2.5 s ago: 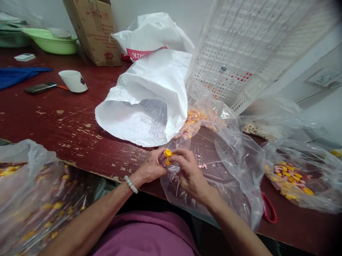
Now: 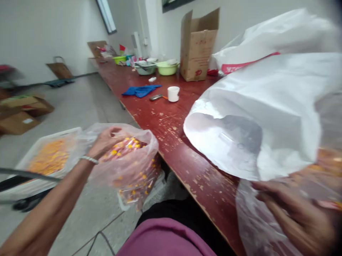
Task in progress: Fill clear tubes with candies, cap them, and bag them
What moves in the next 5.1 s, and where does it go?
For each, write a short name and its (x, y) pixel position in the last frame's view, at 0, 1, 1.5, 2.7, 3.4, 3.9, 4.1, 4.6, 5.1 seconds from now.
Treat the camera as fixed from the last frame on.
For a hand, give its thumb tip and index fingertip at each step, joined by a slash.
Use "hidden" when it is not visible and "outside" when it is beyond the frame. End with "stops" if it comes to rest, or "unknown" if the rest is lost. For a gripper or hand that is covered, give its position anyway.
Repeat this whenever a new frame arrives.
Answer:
bunch of clear tubes: hidden hidden hidden (219, 132) (229, 152) (253, 179) (249, 180) (260, 189) (281, 213)
left hand: (127, 137)/(123, 132) (222, 133)/(229, 132) (235, 133)/(232, 132) (226, 136)/(224, 130) (244, 162)/(240, 143) (268, 195)/(252, 167) (273, 201)/(255, 172) (287, 215)/(265, 184) (312, 250)/(288, 210)

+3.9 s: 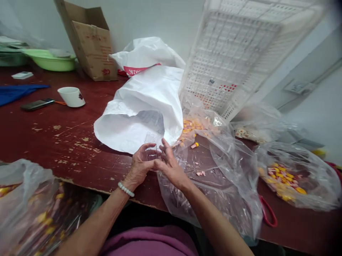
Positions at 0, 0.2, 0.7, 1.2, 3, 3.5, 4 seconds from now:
bunch of clear tubes: (153, 154) (152, 156) (159, 158) (167, 166) (170, 166) (186, 172) (169, 158)
yellow cap with pink stem: (195, 145) (195, 146) (200, 150) (181, 165) (178, 159) (195, 170) (177, 151)
left hand: (161, 159)/(154, 146) (164, 161)/(156, 148) (171, 165)/(162, 153) (178, 176)/(170, 162) (176, 169)/(169, 160) (192, 181)/(187, 164) (179, 158)/(170, 147)
right hand: (159, 157)/(165, 138) (196, 146)/(190, 142) (196, 149)/(195, 149) (181, 172)/(185, 152) (184, 171)/(187, 154) unknown

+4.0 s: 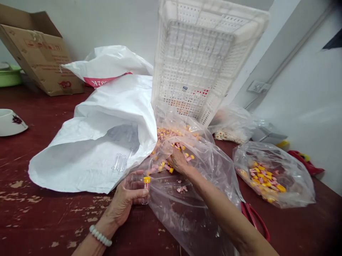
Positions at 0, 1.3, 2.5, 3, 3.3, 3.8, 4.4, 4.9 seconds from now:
bunch of clear tubes: (140, 189) (142, 205) (154, 212) (147, 212) (139, 209) (147, 210) (141, 212) (139, 212)
left hand: (152, 189)/(144, 171) (151, 222)/(149, 195) (160, 228)/(161, 206) (156, 230)/(151, 209) (152, 222)/(144, 202) (155, 227)/(154, 209) (147, 235)/(150, 212) (146, 236)/(151, 211)

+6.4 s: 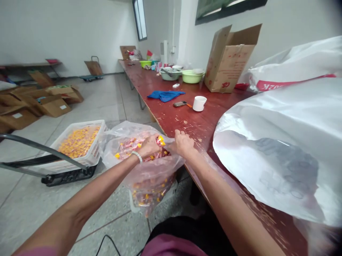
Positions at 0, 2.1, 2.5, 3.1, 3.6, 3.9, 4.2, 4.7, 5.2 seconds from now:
bunch of clear tubes: hidden hidden hidden (282, 178) (264, 164) (263, 164) (267, 167) (272, 167) (280, 189)
large clear bag of capped tubes: (144, 164) (147, 149) stops
left hand: (162, 150)/(162, 144) (261, 160)/(271, 159) (255, 162)/(277, 174) (261, 171)/(273, 168) (273, 175)/(265, 165) (277, 177)/(268, 163) (269, 173)/(270, 167) (278, 176)/(280, 163) (292, 200)/(284, 177)
right hand: (172, 144)/(177, 135) (308, 175)/(305, 167) (304, 174)/(298, 168) (309, 172)/(305, 164) (276, 167)/(279, 160) (269, 167)/(268, 163) (279, 178)/(274, 165) (282, 168)/(277, 169) (287, 185)/(281, 177)

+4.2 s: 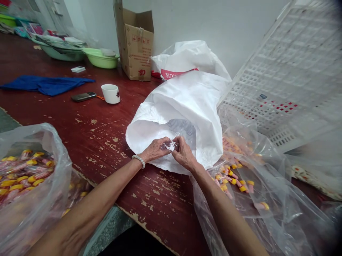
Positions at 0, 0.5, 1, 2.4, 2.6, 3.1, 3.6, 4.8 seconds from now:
bunch of clear tubes: (169, 146) (168, 147) (171, 165) (209, 214) (207, 216) (194, 202) (206, 214) (200, 214)
yellow cap with pink stem: hidden hidden hidden (237, 215) (225, 216) (203, 198) (217, 215) (209, 219)
left hand: (171, 151)/(172, 145) (172, 153)/(174, 141) (176, 171)/(174, 152) (227, 242)/(216, 206) (227, 241)/(216, 209) (214, 220)/(200, 192) (226, 241)/(212, 206) (212, 236)/(206, 208)
right hand: (176, 152)/(173, 142) (172, 145)/(173, 147) (172, 161)/(173, 153) (237, 221)/(235, 215) (210, 249)/(226, 217) (244, 202)/(241, 197) (260, 206)/(255, 202) (234, 218)/(223, 201)

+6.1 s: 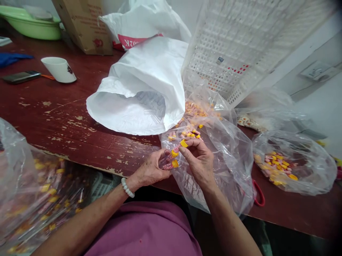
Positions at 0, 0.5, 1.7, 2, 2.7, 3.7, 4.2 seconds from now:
bunch of clear tubes: (168, 161) (166, 159) (167, 154) (170, 155) (161, 161) outside hidden
yellow cap with pink stem: (183, 144) (171, 151) hidden hidden hidden hidden hidden
yellow cap with pink stem: hidden hidden (203, 135) (195, 136) hidden hidden hidden
left hand: (175, 172)/(176, 160) (172, 176)/(169, 168) (175, 169)/(173, 156) (176, 170)/(176, 159) (166, 174)/(169, 166) outside unknown
right hand: (181, 148)/(184, 146) (171, 164)/(168, 146) (205, 138)/(202, 133) (192, 139)/(194, 132) (156, 174)/(158, 152) (135, 117)/(137, 110) (155, 119)/(155, 114)

